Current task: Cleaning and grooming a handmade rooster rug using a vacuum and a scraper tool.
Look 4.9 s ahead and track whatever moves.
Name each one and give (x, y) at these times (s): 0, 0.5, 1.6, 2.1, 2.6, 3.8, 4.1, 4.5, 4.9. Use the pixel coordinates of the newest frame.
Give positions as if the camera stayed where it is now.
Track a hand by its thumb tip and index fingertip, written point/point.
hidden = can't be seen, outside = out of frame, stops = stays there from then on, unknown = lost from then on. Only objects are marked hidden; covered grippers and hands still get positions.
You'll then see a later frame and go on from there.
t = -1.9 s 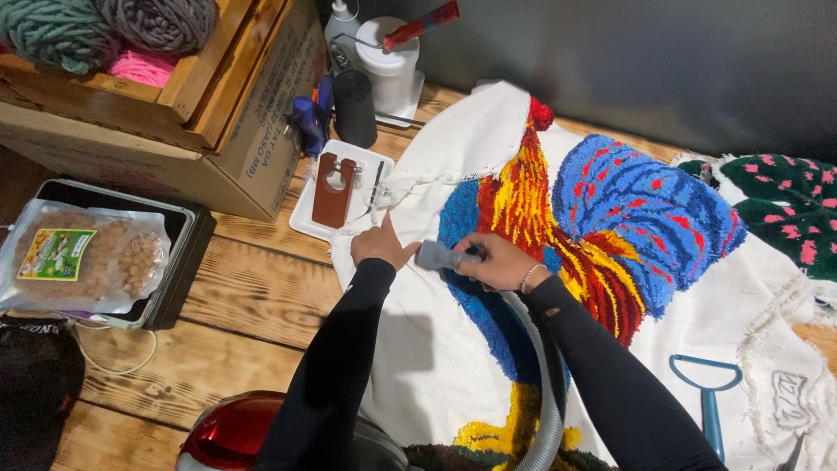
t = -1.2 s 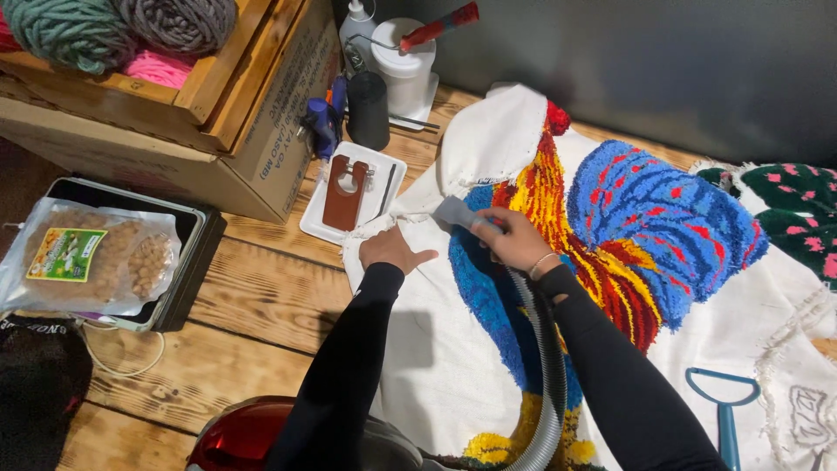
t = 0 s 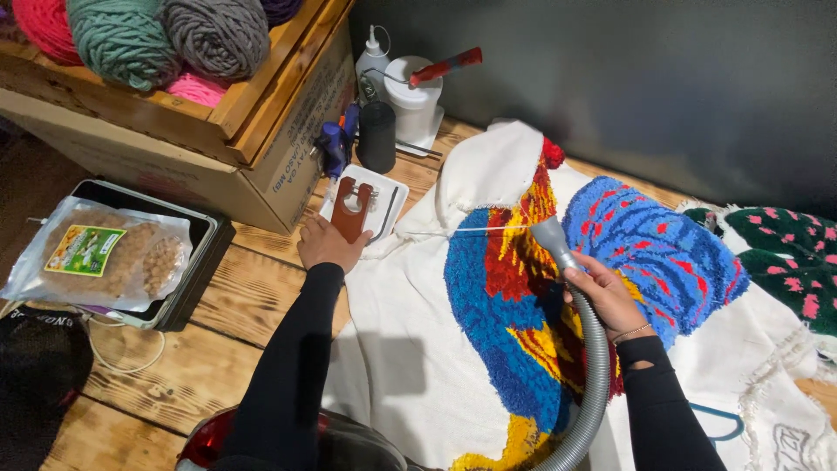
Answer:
grey vacuum hose with nozzle: (588, 321) (599, 339) (630, 398) (623, 408) (633, 384) (605, 321) (609, 307) (631, 320) (643, 358)
left hand: (370, 234)/(314, 214) (510, 247)/(512, 239) (506, 318)/(513, 283) (527, 367)/(523, 303) (525, 373)/(520, 305) (520, 367)/(522, 305) (517, 361)/(523, 304) (522, 362)/(524, 301) (523, 368)/(524, 304)
right hand: (571, 270)/(562, 253) (567, 286)/(557, 263) (611, 349)/(621, 322) (612, 336)/(623, 321) (634, 312)/(646, 297) (603, 247)/(612, 235) (622, 235)/(631, 231) (643, 256)/(654, 256) (656, 294)/(670, 287)

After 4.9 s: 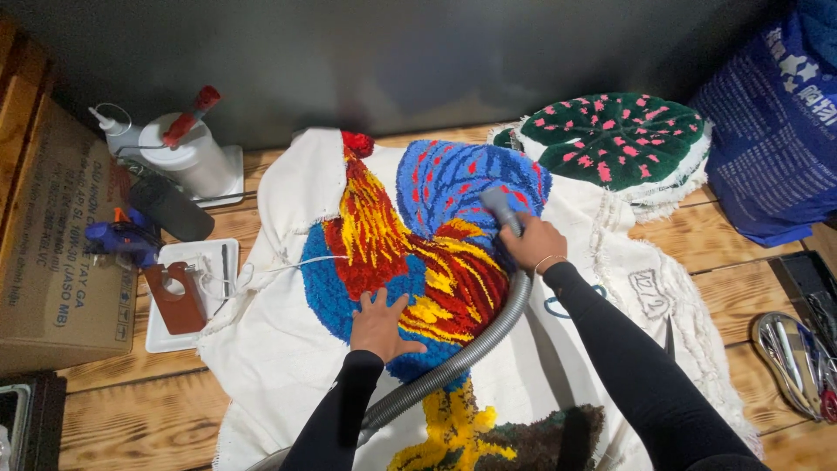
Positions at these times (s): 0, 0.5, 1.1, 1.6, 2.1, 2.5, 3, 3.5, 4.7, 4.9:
grey vacuum hose with nozzle: (521, 288) (525, 308) (539, 324) (547, 357) (552, 362) (526, 334) (516, 286) (507, 293) (474, 253) (467, 245)
right hand: (504, 230)/(515, 217) (517, 245)/(533, 235) (524, 267)/(534, 256) (517, 291)/(527, 277) (520, 302)/(528, 290) (497, 268)/(509, 259) (499, 223)/(511, 219) (470, 230)/(480, 218) (447, 193)/(464, 192) (439, 189)/(455, 188)

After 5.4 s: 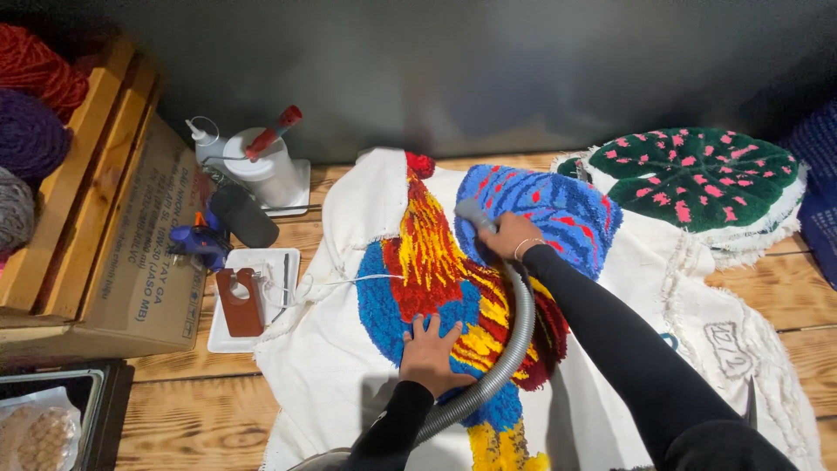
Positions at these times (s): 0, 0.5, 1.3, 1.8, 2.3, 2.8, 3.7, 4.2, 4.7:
grey vacuum hose with nozzle: (522, 298) (546, 337) (497, 327) (507, 337) (491, 322) (484, 315) (449, 282) (429, 289) (437, 282)
tufted rooster rug on white cloth: (487, 324) (487, 324) (487, 324) (486, 317) (488, 310) (490, 309) (491, 303) stops
left hand: (476, 384)/(457, 321) (475, 385)/(456, 320) (475, 382)/(457, 316) (440, 275)/(413, 274) (330, 161)/(328, 165) (357, 243)/(346, 220) (303, 213)/(304, 214) (297, 214)/(292, 200) (318, 253)/(306, 230)
right hand: (482, 230)/(498, 230) (488, 288)/(492, 285) (447, 262)/(454, 262) (461, 288)/(466, 285) (457, 284)/(461, 285) (448, 279)/(451, 280) (380, 253)/(372, 230) (352, 257)/(341, 240) (368, 261)/(365, 244)

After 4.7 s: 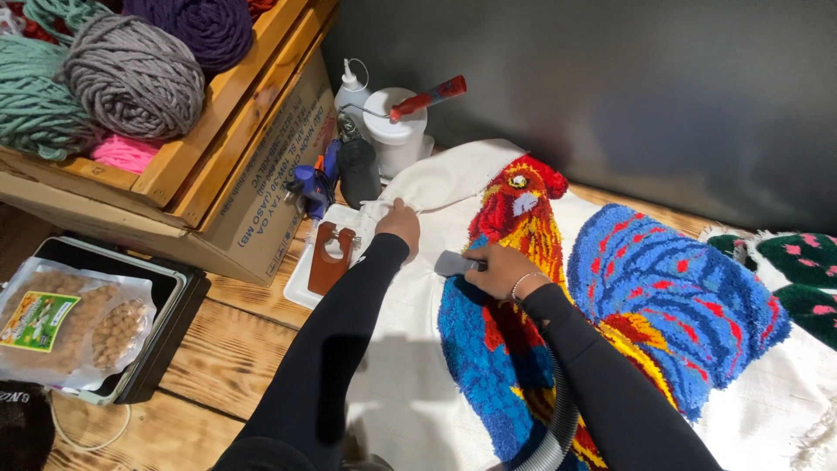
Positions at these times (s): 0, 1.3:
grey vacuum hose with nozzle: (539, 327) (558, 296)
left hand: (406, 243)/(401, 216) (410, 256)/(403, 181)
right hand: (467, 276)/(466, 255) (496, 231)/(491, 215)

